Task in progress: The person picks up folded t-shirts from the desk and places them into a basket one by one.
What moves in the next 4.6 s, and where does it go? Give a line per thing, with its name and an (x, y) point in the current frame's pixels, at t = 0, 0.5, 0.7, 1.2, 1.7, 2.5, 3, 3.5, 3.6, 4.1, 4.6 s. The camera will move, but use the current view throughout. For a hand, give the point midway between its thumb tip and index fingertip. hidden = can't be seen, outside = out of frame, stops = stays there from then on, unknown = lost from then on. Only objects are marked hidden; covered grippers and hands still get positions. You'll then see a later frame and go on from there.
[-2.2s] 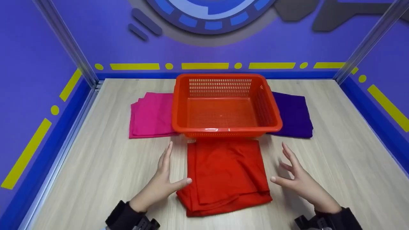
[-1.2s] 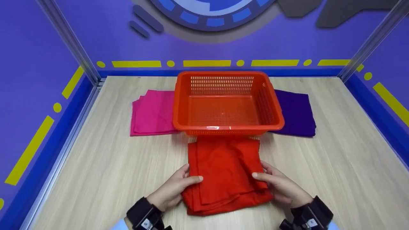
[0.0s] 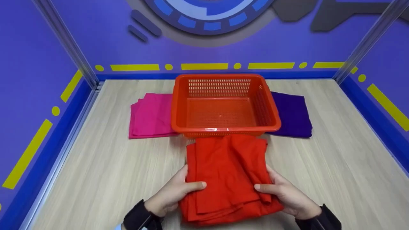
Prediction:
folded red t-shirt: (229, 179) (231, 166) (232, 156) (230, 122) (226, 106) (225, 106) (224, 104) (222, 106) (222, 107) (221, 109) (220, 110)
left hand: (206, 174) (207, 160) (206, 149) (204, 117) (202, 104) (200, 102) (202, 101) (200, 107) (200, 107) (201, 114) (202, 120)
right hand: (257, 174) (262, 164) (263, 154) (260, 120) (253, 104) (248, 101) (248, 104) stops

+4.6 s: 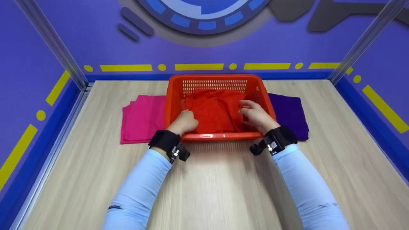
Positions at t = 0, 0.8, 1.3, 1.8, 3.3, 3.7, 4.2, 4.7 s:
folded pink t-shirt: (145, 118) (145, 118) (145, 118) (146, 116) (147, 128) (148, 148) (147, 178) (173, 189)
left hand: (197, 123) (197, 109) (178, 98) (157, 114) (159, 140) (159, 160) (162, 192) (188, 204)
right hand: (242, 109) (268, 105) stops

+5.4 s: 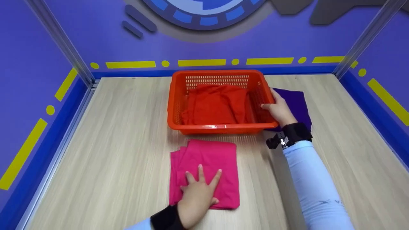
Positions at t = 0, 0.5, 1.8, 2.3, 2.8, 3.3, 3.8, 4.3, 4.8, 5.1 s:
folded pink t-shirt: (206, 174) (220, 167) (221, 167) (219, 167) (220, 167) (222, 168) (226, 167) (229, 147) (227, 117) (225, 104)
left hand: (223, 188) (238, 181) (192, 165) (195, 168) (200, 168) (200, 168) (203, 166) (204, 150) (203, 124) (203, 113)
right hand: (267, 98) (267, 98) (262, 153) (252, 158) (242, 164) (242, 167) (251, 165) (255, 152) (250, 120) (247, 109)

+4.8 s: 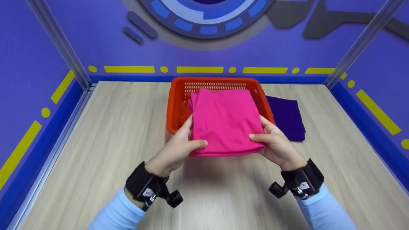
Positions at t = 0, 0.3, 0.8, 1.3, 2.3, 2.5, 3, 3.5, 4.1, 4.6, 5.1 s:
folded pink t-shirt: (226, 123) (224, 110) (220, 101) (220, 105) (216, 111) stops
left hand: (203, 129) (203, 119) (200, 108) (204, 111) (205, 124) (205, 126) (203, 118) (194, 104) (175, 106) stops
right hand: (249, 126) (245, 116) (237, 105) (237, 108) (238, 114) (238, 115) (236, 115) (235, 112) (271, 95) (272, 113) (269, 119)

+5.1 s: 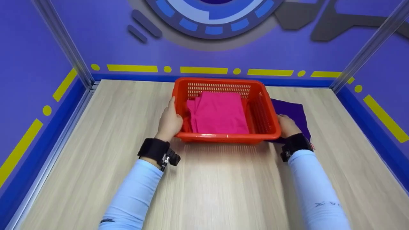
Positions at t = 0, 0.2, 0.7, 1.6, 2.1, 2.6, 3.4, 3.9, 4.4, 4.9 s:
folded purple t-shirt: (289, 121) (291, 123) (303, 135) (301, 166) (288, 181) (267, 183) (242, 180) (232, 179) stops
right hand: (273, 123) (277, 125) (291, 138) (290, 170) (277, 187) (258, 188) (232, 185) (220, 183) stops

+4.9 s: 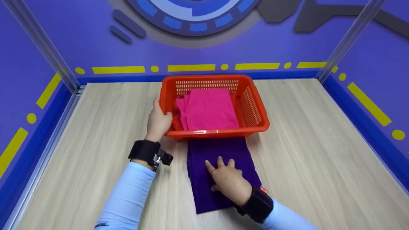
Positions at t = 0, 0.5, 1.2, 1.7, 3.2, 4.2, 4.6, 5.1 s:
folded purple t-shirt: (222, 174) (223, 174) (223, 174) (223, 174) (220, 178) (225, 163) (221, 131) (211, 104)
left hand: (167, 106) (169, 111) (182, 157) (196, 171) (202, 175) (196, 157) (192, 126) (186, 100)
right hand: (211, 178) (221, 178) (256, 163) (248, 168) (235, 174) (247, 161) (246, 126) (234, 103)

